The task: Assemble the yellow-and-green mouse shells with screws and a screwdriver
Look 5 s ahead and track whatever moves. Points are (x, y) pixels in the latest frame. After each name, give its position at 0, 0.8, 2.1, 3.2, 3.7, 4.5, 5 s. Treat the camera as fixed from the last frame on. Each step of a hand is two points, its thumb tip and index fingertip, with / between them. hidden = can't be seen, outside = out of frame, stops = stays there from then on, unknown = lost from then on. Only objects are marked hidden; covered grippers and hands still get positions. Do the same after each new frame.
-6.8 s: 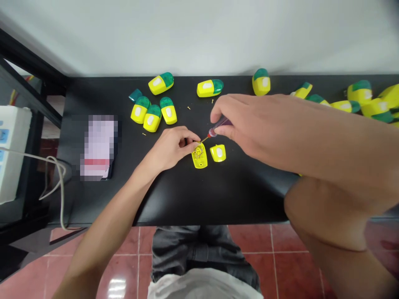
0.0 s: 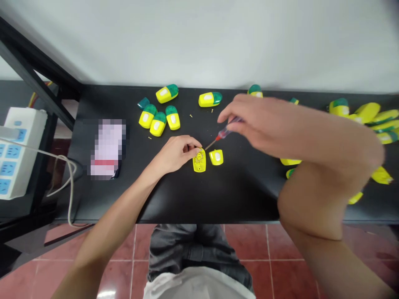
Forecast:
red and purple screwdriver: (223, 134) (263, 59) (256, 85) (252, 86) (257, 75) (265, 63) (259, 76)
yellow mouse base shell: (199, 160) (200, 148) stops
tiny screw: (212, 110) hidden (213, 79) (214, 81) (215, 81) (222, 87) (216, 98)
left hand: (198, 150)/(202, 150) (205, 119)/(205, 116) (213, 80)/(211, 73) (218, 84)/(214, 81) (221, 85)/(215, 82) (222, 96)/(221, 91) (205, 89)/(205, 89)
right hand: (233, 126)/(220, 129) (263, 71)/(250, 76) (267, 87)/(246, 92) (261, 89)/(241, 94) (272, 76)/(254, 73) (279, 56)/(263, 59) (274, 67)/(262, 70)

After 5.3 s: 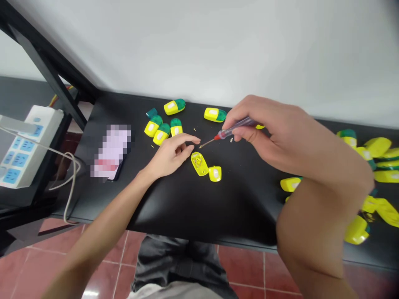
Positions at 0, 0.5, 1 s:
red and purple screwdriver: (226, 133) (204, 147) (202, 148)
tiny screw: (201, 147) (190, 157) hidden
left hand: (194, 148)/(200, 145) (194, 163)/(202, 152) (193, 160)/(202, 155)
right hand: (237, 128)/(226, 137) (214, 141)/(205, 153) (211, 143)/(205, 155)

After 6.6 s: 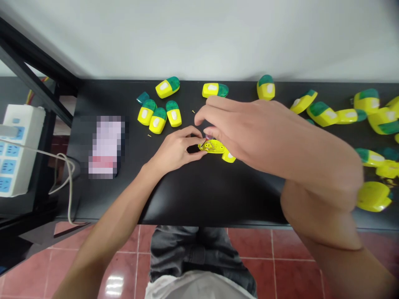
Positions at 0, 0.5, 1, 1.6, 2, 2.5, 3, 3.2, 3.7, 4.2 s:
red and purple screwdriver: (208, 135) (208, 136) (207, 137) (205, 138) (237, 101) (224, 106) (233, 109) (229, 108) (228, 105) (228, 105)
yellow mouse base shell: (213, 147) (212, 146) (212, 147) (211, 146) (210, 144) (206, 142) (205, 137) (205, 137) (204, 135) (191, 124)
small white plastic piece: hidden hidden hidden hidden (233, 117) (233, 117) (233, 117) (233, 117) (231, 117) (204, 117)
left hand: (206, 152)/(208, 146) (205, 151)/(207, 146) (206, 152)/(207, 148) (204, 152)/(205, 148) (203, 150)/(206, 141) (202, 149)/(203, 139) (201, 145)/(201, 135) (201, 146)/(202, 136) (201, 146)/(202, 132) (199, 132)/(192, 118)

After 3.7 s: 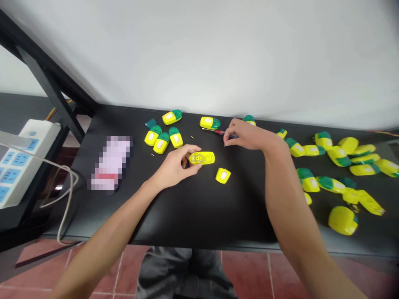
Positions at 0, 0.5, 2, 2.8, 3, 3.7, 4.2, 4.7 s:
yellow mouse base shell: (202, 158) (192, 148) (183, 148) (184, 150) (184, 148) (187, 150) stops
small yellow cover with white label: (223, 175) (223, 175) (223, 175) (223, 175) (223, 175) (204, 195) (175, 219) (215, 142)
small white plastic piece: (224, 145) (203, 144) hidden hidden hidden hidden hidden hidden
left hand: (199, 166)/(201, 155) (198, 155)/(192, 143) (192, 148)/(189, 142) (189, 150)/(190, 144) (185, 150)/(188, 143) (188, 152)/(193, 146) stops
right hand: (223, 144)/(225, 147) (204, 144)/(207, 147) (185, 146)/(194, 144) (187, 150)/(192, 142) (198, 137)/(203, 132) (221, 177)/(219, 175) (179, 224)/(167, 218) (214, 145)/(209, 133)

